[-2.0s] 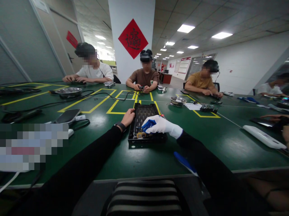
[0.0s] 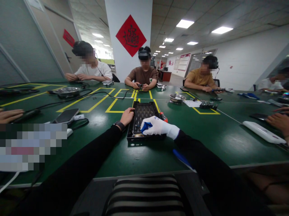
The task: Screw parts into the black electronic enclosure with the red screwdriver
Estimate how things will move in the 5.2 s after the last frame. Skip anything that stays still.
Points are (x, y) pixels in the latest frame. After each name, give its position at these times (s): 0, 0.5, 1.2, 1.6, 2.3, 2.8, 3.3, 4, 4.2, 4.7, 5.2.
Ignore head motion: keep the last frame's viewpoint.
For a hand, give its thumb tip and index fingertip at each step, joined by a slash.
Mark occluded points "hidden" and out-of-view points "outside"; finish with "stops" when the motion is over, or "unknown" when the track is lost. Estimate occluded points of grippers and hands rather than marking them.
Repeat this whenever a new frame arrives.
left hand: (132, 113)/(135, 109) (132, 114)/(135, 109) (132, 113)/(135, 109) (132, 113)/(135, 109) (133, 113)/(135, 109) (132, 113)/(135, 109) (132, 113)/(135, 109) (133, 112)/(135, 108) (139, 112)/(141, 112) (148, 125)/(147, 126) (145, 127)/(144, 128)
right hand: (145, 133)/(143, 131) (145, 133)/(143, 131) (145, 134)/(140, 130) (144, 135)/(142, 130) (151, 109)/(144, 113) (151, 110)/(149, 110) (144, 121)/(139, 117) (142, 117)/(140, 113) (145, 114)/(143, 111) (151, 107)/(148, 106) (150, 108)/(147, 107)

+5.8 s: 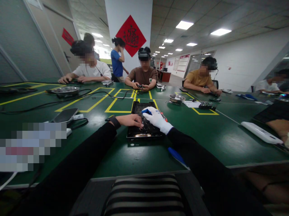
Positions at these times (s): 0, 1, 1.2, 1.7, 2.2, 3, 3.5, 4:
left hand: (143, 128)/(141, 130) (141, 131)/(141, 131) (141, 131)/(142, 131) (141, 131)/(141, 132) (141, 132)/(141, 132) (137, 112)/(136, 117) (136, 126)/(135, 124) (136, 127)/(136, 127)
right hand: (145, 114)/(143, 112) (145, 114)/(142, 113) (144, 114)/(142, 113) (144, 114)/(142, 113) (144, 114)/(142, 114) (142, 119)/(141, 117) stops

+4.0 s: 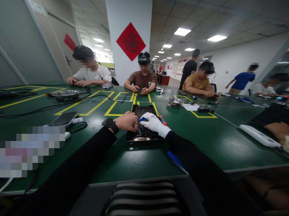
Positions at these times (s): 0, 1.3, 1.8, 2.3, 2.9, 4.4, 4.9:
left hand: (136, 131)/(135, 130) (140, 122)/(139, 123) (141, 115)/(140, 117) (141, 117)/(141, 119) (141, 116)/(140, 119) (137, 112)/(139, 114) (138, 112)/(139, 114)
right hand: (141, 122)/(140, 121) (147, 115)/(146, 115) (143, 116)/(141, 113) (143, 116)/(143, 115) (143, 118)/(142, 117) (139, 129)/(137, 130) (137, 132)/(137, 133)

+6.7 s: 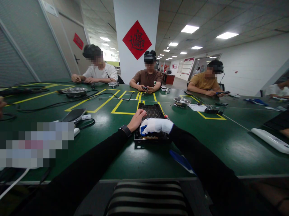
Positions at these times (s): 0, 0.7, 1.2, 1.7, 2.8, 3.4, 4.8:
left hand: (145, 111)/(146, 113) (146, 112)/(146, 114) (146, 112)/(146, 114) (146, 112)/(147, 115) (145, 117)/(145, 118) (144, 119)/(146, 118) (140, 116)/(140, 113)

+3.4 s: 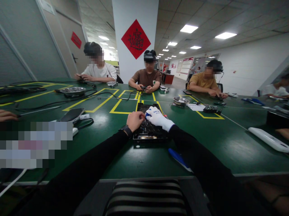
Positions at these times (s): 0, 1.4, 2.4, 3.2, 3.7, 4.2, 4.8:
red and black screwdriver: (166, 116) (166, 116) (166, 116) (165, 114) (166, 116) (157, 103) (152, 111)
left hand: (143, 118)/(145, 117) (139, 116)/(139, 113) (140, 116)/(139, 113) (140, 115)/(139, 112) (140, 116)/(139, 113) (141, 115)/(140, 111) (147, 113)/(146, 115)
right hand: (147, 116)/(148, 117) (143, 133)/(143, 133) (142, 134)/(144, 132) (165, 116)/(167, 114) (168, 119)/(169, 118) (156, 105)/(157, 103) (156, 113)/(153, 105)

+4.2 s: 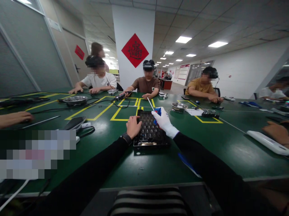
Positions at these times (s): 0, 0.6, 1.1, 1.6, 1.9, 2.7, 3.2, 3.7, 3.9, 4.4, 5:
red and black screwdriver: (156, 111) (151, 119) (154, 110) (153, 115) (152, 118) stops
left hand: (141, 122)/(140, 118) (147, 120)/(145, 122) (148, 117)/(146, 123) (154, 123)/(149, 134) (154, 131)/(147, 135) (154, 132)/(148, 136) (155, 134)/(151, 136) (154, 131)/(147, 135) stops
right hand: (155, 112)/(156, 110) (155, 120)/(152, 113) (154, 113)/(152, 110) (154, 115)/(151, 115) (153, 116)/(150, 116) (153, 115)/(149, 117) (152, 117)/(150, 118) (152, 117)/(148, 116) (152, 118)/(149, 117) (152, 116)/(147, 116) (152, 116)/(150, 117)

